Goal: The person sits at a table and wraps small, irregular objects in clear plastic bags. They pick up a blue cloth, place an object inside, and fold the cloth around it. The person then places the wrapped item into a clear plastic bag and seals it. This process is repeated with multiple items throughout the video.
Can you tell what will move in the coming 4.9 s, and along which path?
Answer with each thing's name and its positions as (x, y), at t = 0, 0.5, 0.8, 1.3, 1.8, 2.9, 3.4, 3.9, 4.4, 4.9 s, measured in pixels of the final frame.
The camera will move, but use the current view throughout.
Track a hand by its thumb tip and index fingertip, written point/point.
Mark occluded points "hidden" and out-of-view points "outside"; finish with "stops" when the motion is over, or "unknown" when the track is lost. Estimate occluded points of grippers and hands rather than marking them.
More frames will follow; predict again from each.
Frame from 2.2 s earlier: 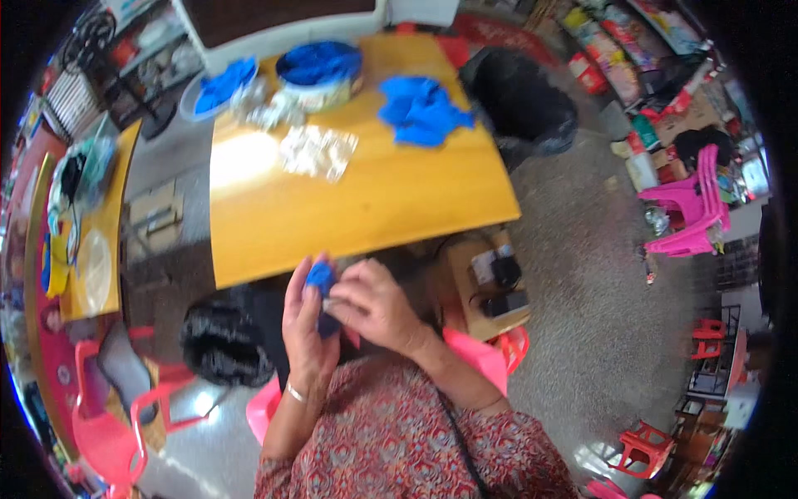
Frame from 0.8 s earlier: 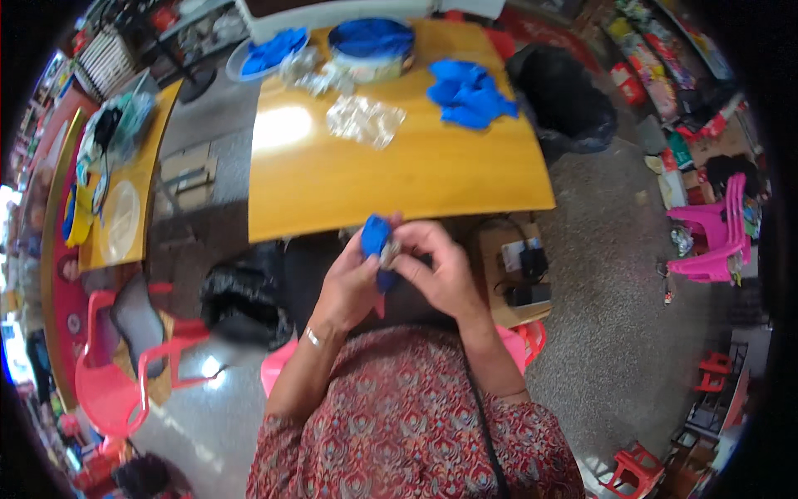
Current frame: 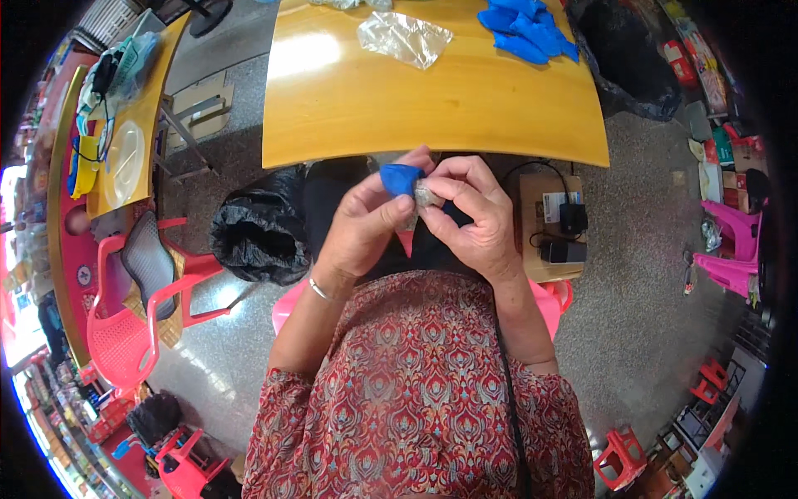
blue fish-shaped cloth pouch: (400, 181) (395, 183) (399, 185) (393, 182) (394, 184) (391, 190) (389, 183) (384, 185) (389, 196) (375, 200)
crumpled plastic wad: (424, 195) (416, 199) (422, 183) (413, 187) (414, 200) (410, 198) (404, 193) (390, 205) (404, 189) (389, 194)
left hand: (411, 200)/(420, 160) (367, 172)/(399, 154) (363, 174)/(399, 154) (363, 171)/(394, 149) (400, 195)/(385, 164) (404, 193)/(390, 172) (393, 184)/(379, 171) (381, 188)/(374, 188) (386, 197)/(378, 173) (354, 191)/(367, 176)
right hand: (423, 210)/(427, 185) (418, 213)/(415, 191) (414, 206)/(415, 185) (410, 213)/(401, 187) (425, 214)/(418, 175) (423, 197)/(428, 198) (418, 194)/(421, 186) (397, 219)/(401, 192) (413, 191)/(418, 181) (391, 212)/(394, 194)

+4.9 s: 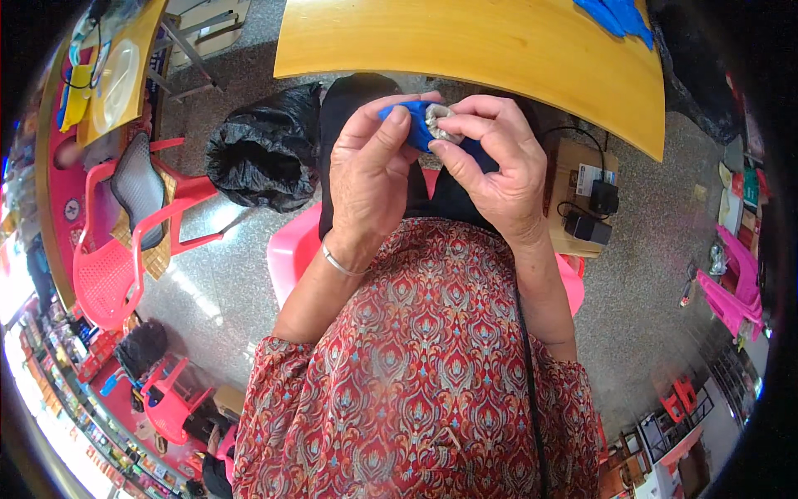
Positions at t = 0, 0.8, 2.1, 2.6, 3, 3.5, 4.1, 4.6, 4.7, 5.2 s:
blue fish-shaped cloth pouch: (420, 126) (418, 129) (431, 115) (429, 120) (436, 126) (446, 101) (454, 96) (453, 89) (454, 93) (450, 101)
crumpled plastic wad: (440, 122) (441, 133) (454, 124) (448, 129) (454, 138) (463, 116) (465, 113) (464, 105) (472, 110) (461, 128)
left hand: (395, 111)/(413, 95) (389, 110)/(416, 92) (433, 121)/(435, 81) (429, 122)/(429, 76) (437, 126)/(434, 78) (449, 135)/(438, 114) (444, 141)/(407, 103) (432, 130)/(438, 118) (431, 135)/(438, 123) (440, 146)/(445, 134)
right hand: (438, 146)/(448, 124) (443, 149)/(444, 123) (453, 135)/(444, 111) (452, 133)/(447, 105) (449, 132)/(446, 92) (460, 110)/(461, 83) (461, 103)/(465, 78) (454, 109)/(467, 63) (451, 110)/(468, 69) (454, 104)/(474, 81)

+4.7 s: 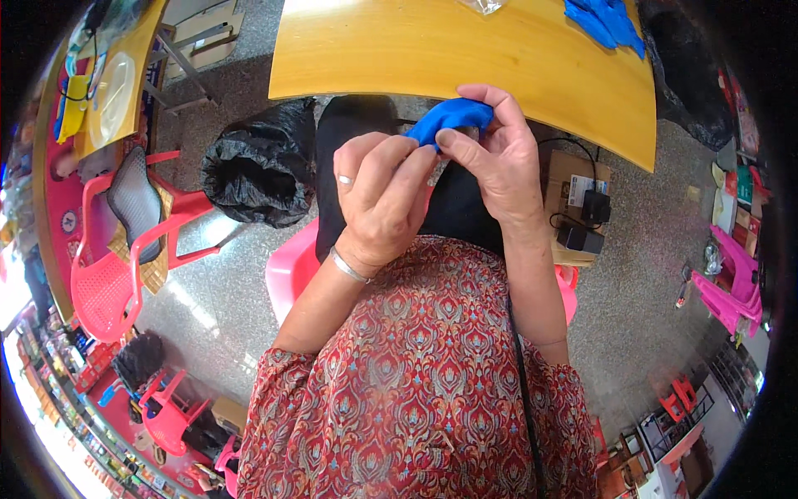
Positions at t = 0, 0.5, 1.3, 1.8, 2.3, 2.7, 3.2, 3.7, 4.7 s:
blue fish-shaped cloth pouch: (446, 119) (442, 126) (452, 132) (453, 136) (451, 162) (448, 152) (421, 139) (416, 134) (451, 139)
crumpled plastic wad: (464, 135) (453, 153) (472, 148) (453, 165) (458, 180) (468, 161) (437, 150) (425, 139) hidden
left hand: (424, 160)/(431, 150) (433, 171)/(438, 162) (442, 186)/(447, 174) (433, 144)/(439, 121) (432, 141)/(447, 134) (435, 146)/(441, 117) (394, 125)/(412, 110) (370, 108)/(383, 108) (431, 121)/(445, 100)
right hand: (444, 136)/(460, 92) (447, 130)/(466, 104) (450, 151)/(469, 108) (465, 156)/(468, 103) (463, 162)/(466, 113) (459, 191)/(485, 149) (441, 173)/(449, 154) (437, 166)/(445, 147) (483, 155)/(488, 145)

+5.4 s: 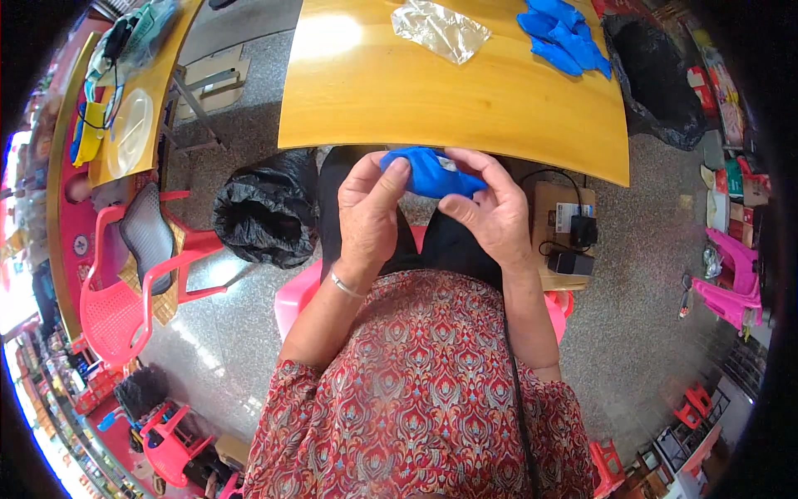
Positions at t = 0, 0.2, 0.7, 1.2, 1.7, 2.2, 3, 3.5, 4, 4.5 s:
blue fish-shaped cloth pouch: (431, 175) (437, 169) (433, 177) (435, 176) (440, 178) (424, 171) (494, 117) (470, 117) (415, 129) (448, 167)
left hand: (405, 166)/(408, 159) (419, 170)/(415, 157) (427, 182)/(423, 164) (421, 176)/(418, 174) (436, 182)/(423, 166) (412, 163)/(413, 153) (383, 148)/(388, 144) (431, 150)/(440, 145) (405, 123)/(413, 111) (461, 169)/(458, 141)
right hand: (445, 187)/(449, 159) (435, 188)/(447, 150) (445, 194)/(457, 169) (439, 206)/(446, 181) (452, 193)/(464, 174) (432, 190)/(435, 171) (503, 129)/(508, 139) (481, 131)/(480, 129) (474, 145)/(477, 131) (457, 130)/(451, 127)

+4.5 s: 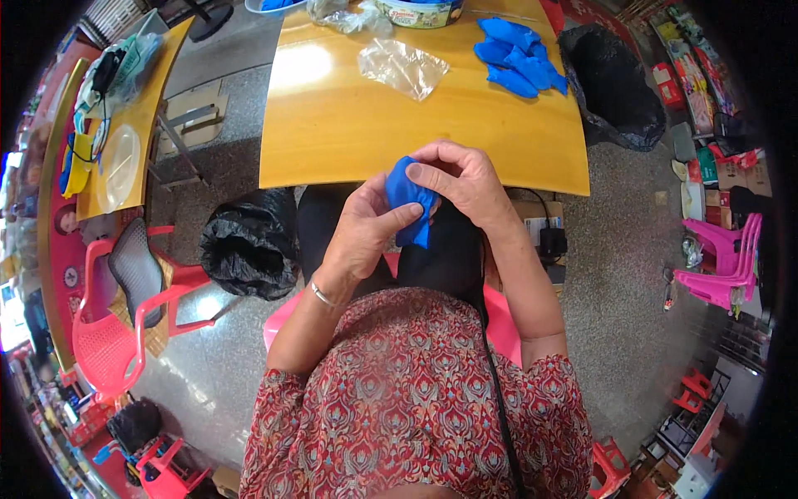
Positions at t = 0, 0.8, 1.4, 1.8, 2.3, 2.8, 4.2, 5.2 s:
blue fish-shaped cloth pouch: (409, 200) (412, 176) (398, 184) (391, 185) (406, 185) (403, 187) (438, 161) (400, 175)
crumpled plastic wad: hidden (417, 189) (414, 186) (411, 184) (408, 182) hidden hidden (407, 160)
left hand: (421, 201)/(417, 176) (410, 199)/(394, 180) (401, 194)/(388, 182) (383, 187)/(373, 175) (391, 197)/(386, 183) (375, 185)/(374, 178) (344, 189)/(350, 183) (392, 178)/(395, 162)
right hand: (415, 167)/(411, 163) (429, 149)/(426, 144) (417, 175)/(411, 164) (414, 180)/(414, 175) (426, 167)/(424, 168) (423, 176)/(425, 169) (453, 158)/(458, 150) (424, 187)/(424, 164)

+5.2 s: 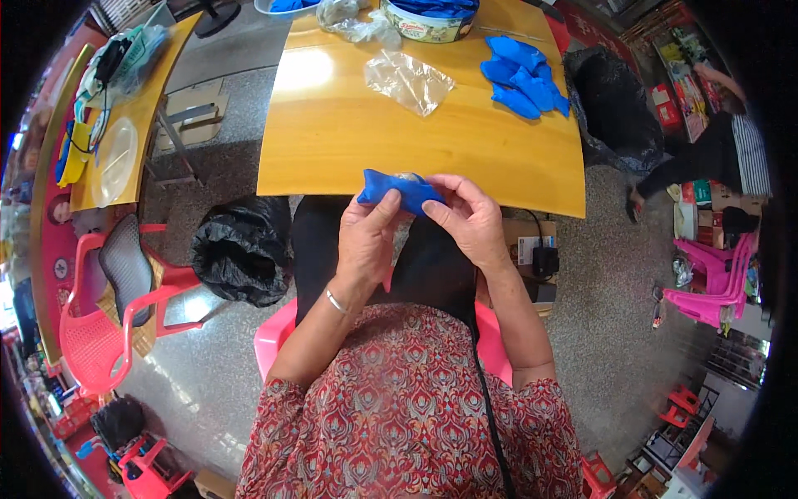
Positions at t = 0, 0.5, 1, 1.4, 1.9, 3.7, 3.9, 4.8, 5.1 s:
blue fish-shaped cloth pouch: (401, 192) (400, 199) (396, 196) (395, 194) (394, 189) (426, 179) (419, 176) (445, 185) (442, 186)
crumpled plastic wad: (409, 177) hidden hidden hidden hidden hidden hidden hidden (425, 186)
left hand: (394, 194)/(397, 178) (385, 198)/(398, 181) (385, 195)/(398, 172) (397, 201)/(399, 175) (381, 187)/(390, 164) (419, 178)/(414, 172) (413, 181)/(403, 175) (426, 185)/(418, 161) (439, 203)/(439, 194)
right hand: (425, 206)/(426, 182) (417, 214)/(424, 192) (408, 224)/(423, 205) (409, 223)/(423, 199) (404, 210)/(419, 178) (445, 172)/(444, 161) (437, 180)/(435, 163) (461, 186)/(456, 169) (446, 191)/(444, 174)

